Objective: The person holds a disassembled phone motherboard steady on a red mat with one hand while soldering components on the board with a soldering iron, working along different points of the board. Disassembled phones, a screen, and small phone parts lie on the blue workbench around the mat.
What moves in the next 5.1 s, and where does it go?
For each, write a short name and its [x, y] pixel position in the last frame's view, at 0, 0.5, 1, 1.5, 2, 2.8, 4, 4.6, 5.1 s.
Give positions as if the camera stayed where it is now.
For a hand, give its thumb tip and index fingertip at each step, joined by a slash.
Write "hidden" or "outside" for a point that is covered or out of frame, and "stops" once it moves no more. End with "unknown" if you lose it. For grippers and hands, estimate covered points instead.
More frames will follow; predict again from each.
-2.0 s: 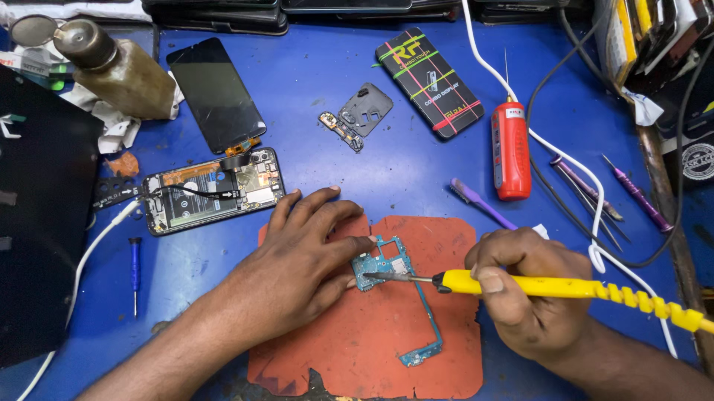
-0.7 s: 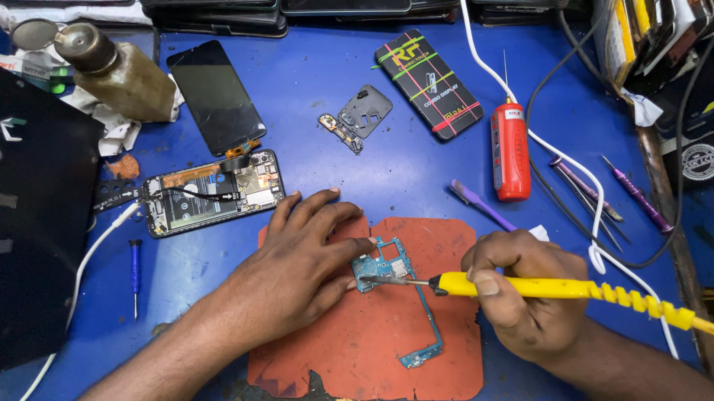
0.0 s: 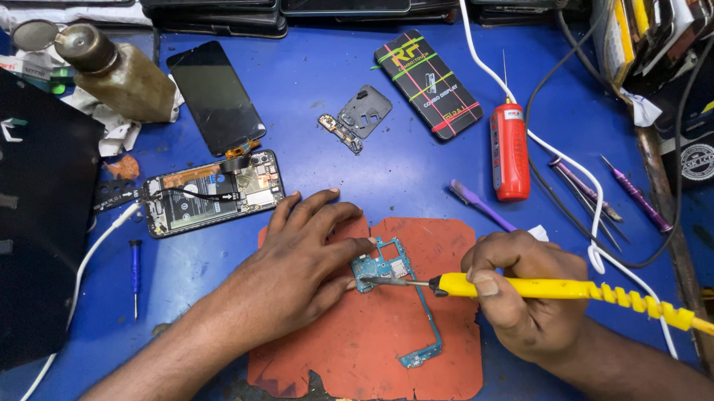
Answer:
right hand: [479, 273]/[481, 274] [479, 275]/[482, 277] [481, 275]/[484, 279] [481, 276]/[483, 278] [482, 275]/[483, 277] [489, 271]/[491, 277] [492, 265]/[493, 268] [488, 261]/[491, 266] [491, 259]/[493, 265]

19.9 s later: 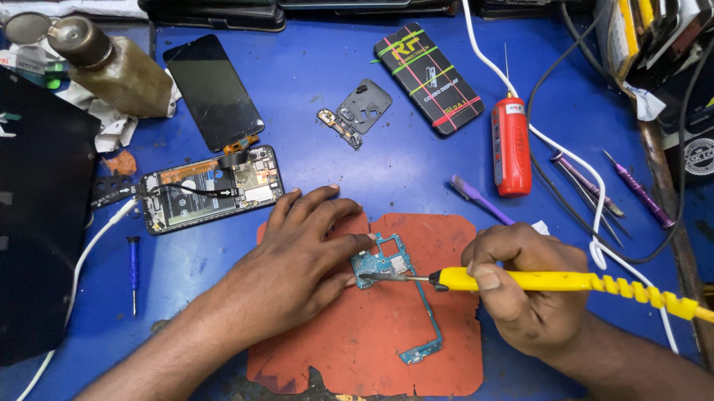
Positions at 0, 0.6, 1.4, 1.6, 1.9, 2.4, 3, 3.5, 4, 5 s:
right hand: [480, 265]/[482, 266] [484, 261]/[486, 264] [492, 258]/[492, 262] [493, 256]/[494, 261] [494, 255]/[493, 260] [490, 258]/[491, 260] [483, 259]/[484, 262] [483, 260]/[484, 264] [489, 258]/[489, 262] [482, 268]/[484, 271]

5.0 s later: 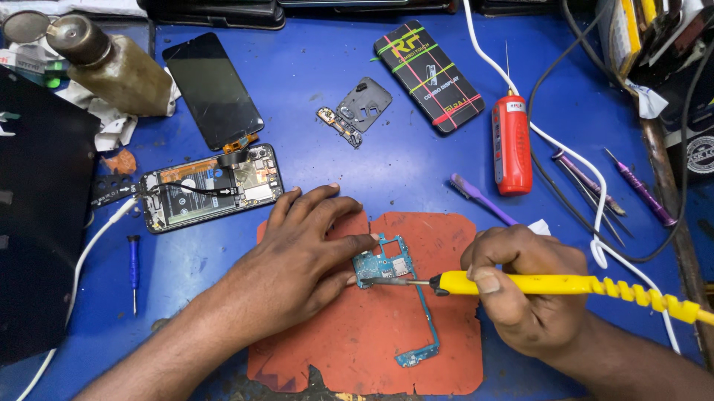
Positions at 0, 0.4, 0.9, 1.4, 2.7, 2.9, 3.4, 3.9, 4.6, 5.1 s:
yellow soldering iron: [500, 283] [502, 284] [504, 284] [516, 279] [513, 275] [513, 274] [507, 274] [500, 277] stops
right hand: [483, 267]/[485, 270] [486, 268]/[488, 272] [489, 265]/[489, 270] [496, 259]/[495, 264] [495, 257]/[494, 262] [496, 256]/[495, 261] [492, 256]/[491, 260] [486, 259]/[487, 261] [482, 259]/[483, 263] [478, 265]/[480, 266]

